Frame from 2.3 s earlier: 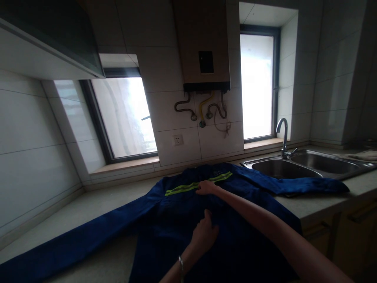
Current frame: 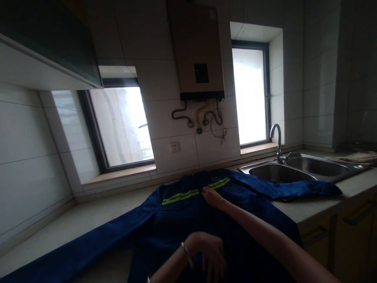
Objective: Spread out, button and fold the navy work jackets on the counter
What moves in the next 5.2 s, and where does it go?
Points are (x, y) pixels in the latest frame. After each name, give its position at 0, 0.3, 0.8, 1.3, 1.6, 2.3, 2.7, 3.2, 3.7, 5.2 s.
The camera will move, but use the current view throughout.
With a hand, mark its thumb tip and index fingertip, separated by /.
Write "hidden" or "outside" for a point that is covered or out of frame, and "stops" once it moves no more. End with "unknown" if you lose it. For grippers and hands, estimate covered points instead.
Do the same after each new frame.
navy work jacket with reflective stripes: (206, 225) (206, 221) (205, 220) (206, 221) (206, 221) (205, 220) (206, 221) (207, 222) (206, 219) (215, 229)
right hand: (206, 196)/(203, 197) (200, 191)/(196, 189) (196, 189)/(197, 186) stops

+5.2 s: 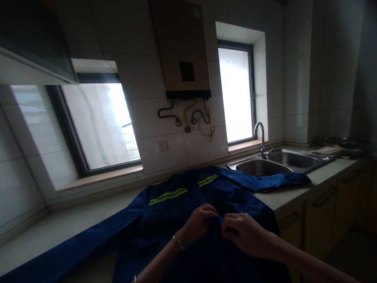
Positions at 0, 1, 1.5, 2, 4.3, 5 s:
navy work jacket with reflective stripes: (197, 222) (196, 228) (194, 230) (193, 231) (188, 211) (195, 217)
left hand: (205, 217)/(219, 215) (197, 203)/(202, 197) (196, 230)/(202, 222) (196, 234)/(203, 230) (181, 262)/(188, 260) (188, 191)/(195, 175)
right hand: (227, 234)/(225, 237) (220, 219)/(220, 221) (209, 230)/(212, 218) (208, 221)/(204, 219) unknown

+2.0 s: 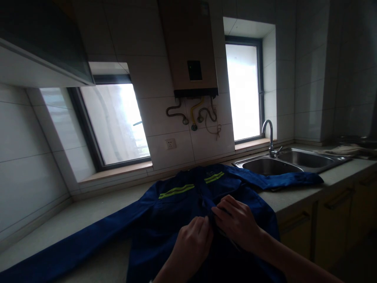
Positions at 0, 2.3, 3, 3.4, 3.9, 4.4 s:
navy work jacket with reflective stripes: (203, 222) (197, 205) (203, 211) (205, 212) (202, 212) (201, 205)
left hand: (206, 225)/(212, 222) (191, 251)/(197, 250) (196, 186)/(203, 172) (192, 185)/(193, 184) (172, 171)/(172, 170) (173, 153)/(176, 154)

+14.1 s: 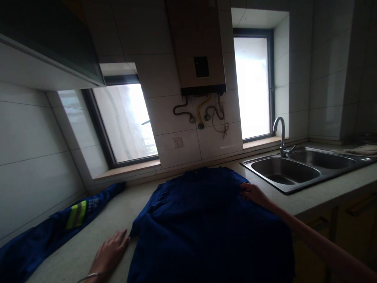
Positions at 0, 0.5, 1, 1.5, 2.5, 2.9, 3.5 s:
left hand: (128, 240)/(129, 231) (139, 229)/(141, 216) (168, 223)/(174, 207) (170, 262)/(177, 247) (224, 195)/(228, 197) (223, 196)/(222, 203) (223, 198)/(222, 203)
right hand: (242, 194)/(240, 191) (257, 206)/(251, 208) (249, 203)/(248, 199) (249, 206)/(246, 199) (229, 206)/(235, 211) (227, 207)/(237, 214) (227, 215)/(235, 224)

